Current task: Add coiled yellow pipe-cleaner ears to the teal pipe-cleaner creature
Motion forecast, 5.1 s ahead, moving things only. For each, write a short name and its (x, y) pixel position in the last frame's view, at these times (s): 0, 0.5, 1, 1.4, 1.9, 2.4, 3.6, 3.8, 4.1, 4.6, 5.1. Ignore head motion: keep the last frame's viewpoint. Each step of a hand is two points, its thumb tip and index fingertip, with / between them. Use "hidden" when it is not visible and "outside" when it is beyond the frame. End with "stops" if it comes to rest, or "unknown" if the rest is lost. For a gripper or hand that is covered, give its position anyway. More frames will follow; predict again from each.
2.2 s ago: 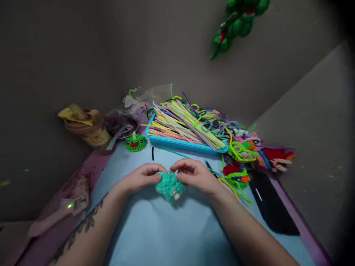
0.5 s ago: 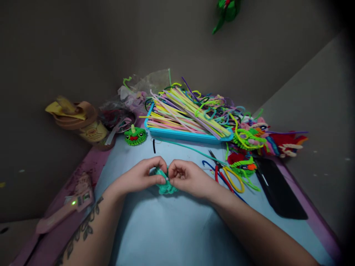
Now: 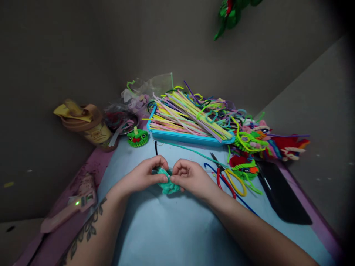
teal pipe-cleaner creature: (168, 183) (169, 185) (171, 183) (171, 164) (178, 161) (173, 155) (173, 155) (172, 155) stops
left hand: (169, 178)/(168, 172) (171, 181)/(171, 174) (170, 173)/(171, 171) (161, 153)/(162, 146) (166, 159)/(171, 150) (161, 161)/(161, 147) (168, 160)/(167, 152) (168, 159)/(167, 151) (169, 160)/(167, 152) (170, 161)/(167, 150) (172, 162)/(169, 152)
right hand: (169, 179)/(174, 176) (165, 181)/(173, 180) (167, 178)/(175, 176) (180, 157)/(184, 157) (187, 156)/(193, 151) (182, 159)/(184, 151) (177, 166)/(173, 166) (177, 166)/(175, 164) (177, 165)/(173, 165) (180, 163)/(176, 161) (180, 163)/(177, 162)

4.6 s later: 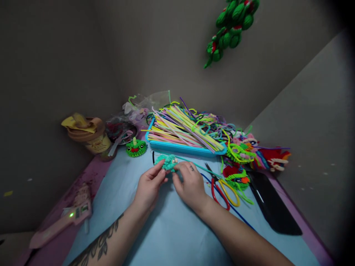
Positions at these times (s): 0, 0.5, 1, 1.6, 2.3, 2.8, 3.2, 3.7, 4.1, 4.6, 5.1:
left hand: (167, 170)/(165, 160) (169, 172)/(166, 162) (169, 172)/(165, 162) (170, 174)/(165, 161) (157, 164)/(155, 155) (155, 166)/(152, 150) (158, 166)/(157, 155) (163, 168)/(160, 154) stops
right hand: (176, 173)/(173, 170) (176, 172)/(173, 171) (175, 172)/(173, 171) (174, 171)/(173, 172) (182, 168)/(182, 168) (177, 167)/(181, 164) (177, 167)/(178, 159) stops

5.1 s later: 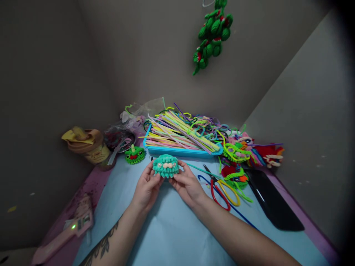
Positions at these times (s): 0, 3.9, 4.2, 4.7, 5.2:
teal pipe-cleaner creature: (165, 166) (161, 168) (164, 173) (162, 171) (163, 170)
left hand: (161, 173)/(158, 159) (156, 178)/(156, 160) (159, 180)/(161, 162) (153, 182)/(156, 161) (156, 178)/(156, 163)

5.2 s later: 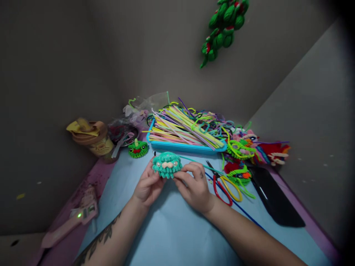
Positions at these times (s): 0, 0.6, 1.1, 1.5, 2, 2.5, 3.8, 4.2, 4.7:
teal pipe-cleaner creature: (167, 164) (165, 164) (167, 164) (167, 164) (158, 163) (167, 163) (168, 163) (168, 163) (167, 172)
left hand: (161, 171)/(160, 157) (157, 169)/(158, 154) (153, 166)/(156, 154) (153, 166)/(155, 153) (141, 163)/(151, 152) (153, 166)/(158, 155) (162, 171)/(160, 156) (159, 168)/(160, 156) (154, 163)/(164, 161)
right hand: (178, 178)/(174, 176) (182, 191)/(179, 183) unknown

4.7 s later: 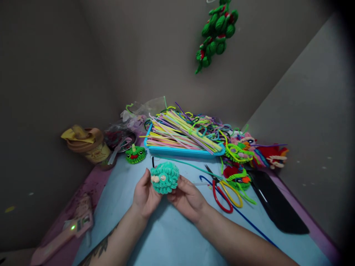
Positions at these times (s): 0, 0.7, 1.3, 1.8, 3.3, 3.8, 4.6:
teal pipe-cleaner creature: (165, 178) (165, 179) (171, 175) (175, 179) (172, 191) stops
left hand: (151, 169)/(161, 167) (151, 170)/(159, 167) (154, 174)/(156, 164) (158, 181)/(163, 168) (162, 185)/(170, 168) (162, 182)/(167, 169) (159, 178)/(163, 173)
right hand: (175, 178)/(173, 178) (177, 176)/(174, 175) (178, 173)/(178, 173) (179, 176)/(176, 173) (186, 193)/(175, 172) stops

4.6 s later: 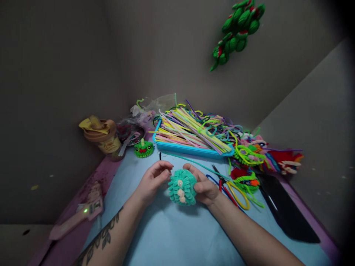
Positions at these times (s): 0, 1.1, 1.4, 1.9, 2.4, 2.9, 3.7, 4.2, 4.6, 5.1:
teal pipe-cleaner creature: (183, 187) (185, 187) (197, 176) (187, 173) (183, 177) (183, 178) (173, 159) (176, 166) (177, 167) (179, 172)
left hand: (169, 173)/(172, 168) (150, 158)/(152, 164) (164, 167)/(159, 162) (172, 170)/(177, 177) (175, 173)/(177, 182) (174, 173)/(177, 179) (164, 167)/(163, 157) (167, 170)/(169, 157) (168, 171)/(170, 156) (166, 164)/(174, 167)
right hand: (196, 191)/(185, 170) (200, 186)/(187, 168) (206, 172)/(194, 166) (196, 169)/(191, 167) (192, 172)/(185, 167) (192, 174)/(184, 166) (185, 170)/(183, 163) (189, 170)/(192, 165) (190, 171)/(192, 166) (191, 168)/(191, 163)

